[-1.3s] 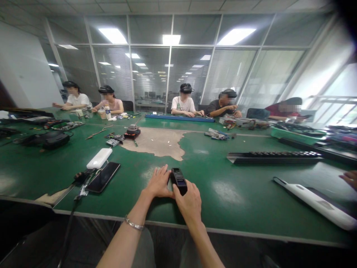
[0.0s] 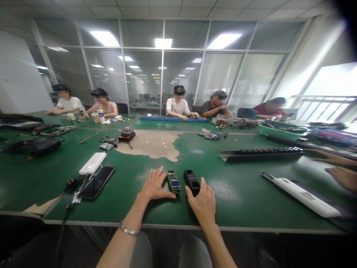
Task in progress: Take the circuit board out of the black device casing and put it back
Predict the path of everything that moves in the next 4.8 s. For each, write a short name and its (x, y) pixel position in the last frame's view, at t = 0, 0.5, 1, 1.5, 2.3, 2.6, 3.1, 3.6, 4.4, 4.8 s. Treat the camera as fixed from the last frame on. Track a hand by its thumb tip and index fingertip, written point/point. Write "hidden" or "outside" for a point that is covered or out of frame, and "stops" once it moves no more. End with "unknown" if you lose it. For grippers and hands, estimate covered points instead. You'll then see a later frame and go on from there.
black device casing: (192, 182) (191, 180) (175, 175) (173, 181) (174, 177) (188, 173) (193, 181) (193, 181) (174, 176) (173, 179)
left hand: (174, 198)/(168, 176) (174, 199)/(169, 176) (173, 198)/(168, 178) (170, 195)/(166, 167) (171, 198)/(166, 170) (174, 200)/(168, 175) unknown
right hand: (190, 186)/(203, 178) (191, 185)/(198, 178) (174, 180)/(182, 172) (172, 186)/(178, 176) (174, 181)/(181, 171) (188, 177)/(197, 168) (193, 187)/(200, 178) (191, 188)/(201, 179) (174, 180)/(181, 171) (174, 186)/(180, 176)

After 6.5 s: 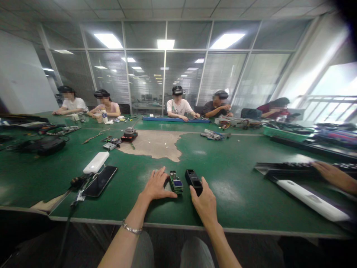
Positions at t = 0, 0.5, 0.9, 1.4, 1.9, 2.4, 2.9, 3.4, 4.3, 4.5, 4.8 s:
black device casing: (194, 181) (193, 181) (188, 173) (176, 178) (175, 182) (176, 181) (184, 171) (193, 180) (193, 181) (193, 181) (186, 174)
right hand: (193, 186)/(203, 178) (192, 187)/(203, 178) (189, 180)/(199, 169) (176, 183)/(185, 170) (175, 189)/(184, 176) (175, 188)/(184, 175) (183, 177)/(196, 167) (193, 184)/(204, 175) (194, 186)/(205, 177) (193, 186)/(204, 177) (187, 180)/(200, 170)

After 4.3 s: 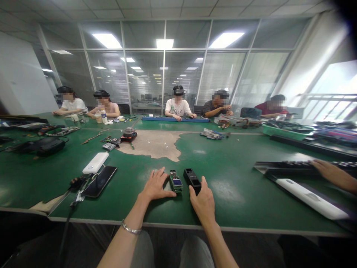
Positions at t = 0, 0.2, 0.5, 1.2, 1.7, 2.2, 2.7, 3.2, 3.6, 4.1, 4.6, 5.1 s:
black device casing: (192, 180) (192, 180) (185, 173) (175, 179) (175, 181) (176, 176) (194, 177) (194, 180) (194, 180) (187, 174) (176, 177) (175, 181)
right hand: (192, 186)/(203, 177) (192, 185)/(203, 176) (186, 179)/(198, 169) (175, 185)/(186, 173) (173, 187)/(186, 175) (176, 181)/(188, 170) (194, 182)/(207, 174) (193, 186)/(206, 177) (191, 185)/(206, 176) (187, 179)/(200, 169) (175, 180)/(186, 168) (175, 187)/(185, 175)

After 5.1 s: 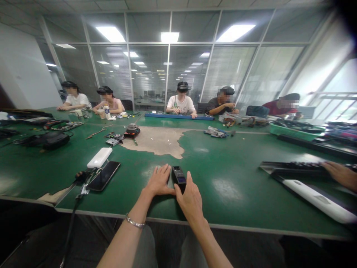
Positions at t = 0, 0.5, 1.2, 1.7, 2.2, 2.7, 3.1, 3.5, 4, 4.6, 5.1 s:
black device casing: (179, 178) (179, 178) (198, 176) (197, 178) (198, 179) (184, 172) (180, 176) (180, 178) (179, 178) (183, 170) (198, 176)
right hand: (179, 184)/(189, 172) (178, 182)/(189, 170) (198, 180)/(211, 171) (196, 182)/(210, 174) (198, 183)/(208, 175) (184, 174)/(196, 164) (180, 181)/(191, 169) (177, 184)/(191, 173) (177, 185)/(190, 173) (183, 175)/(195, 164) (198, 179)/(210, 172)

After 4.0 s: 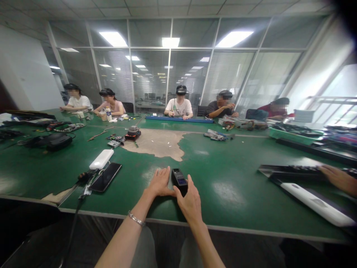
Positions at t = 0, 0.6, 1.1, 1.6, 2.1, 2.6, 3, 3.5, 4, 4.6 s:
black device casing: (180, 180) (184, 172) (198, 178) (197, 180) (196, 179) (183, 174) (181, 177) (180, 180) (181, 178) (199, 180)
left hand: (178, 195)/(171, 167) (179, 195)/(172, 169) (181, 196)/(173, 173) (181, 197)/(173, 173) (181, 196)/(174, 174) (180, 197)/(173, 170) stops
right hand: (178, 187)/(190, 175) (184, 177)/(196, 166) (198, 181)/(210, 174) (195, 184)/(208, 176) (197, 184)/(206, 176) (184, 178)/(194, 168) (181, 182)/(190, 171) (178, 188)/(190, 175) (181, 183)/(190, 172) (199, 183)/(209, 175)

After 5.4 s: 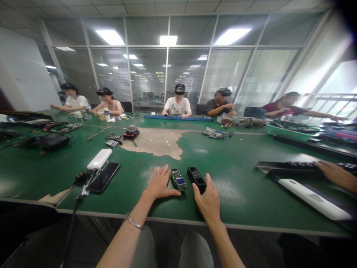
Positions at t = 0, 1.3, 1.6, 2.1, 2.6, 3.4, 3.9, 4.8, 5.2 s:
black device casing: (196, 179) (178, 175) (178, 179) (178, 178) (178, 175) (195, 179) (195, 180) (180, 172) (178, 174)
right hand: (196, 184)/(208, 174) (179, 181)/(187, 169) (179, 186)/(187, 174) (177, 184)/(188, 171) (179, 178)/(188, 168) (195, 184)/(205, 175) (194, 184)/(206, 174) (180, 175)/(189, 165) (178, 179)/(186, 168)

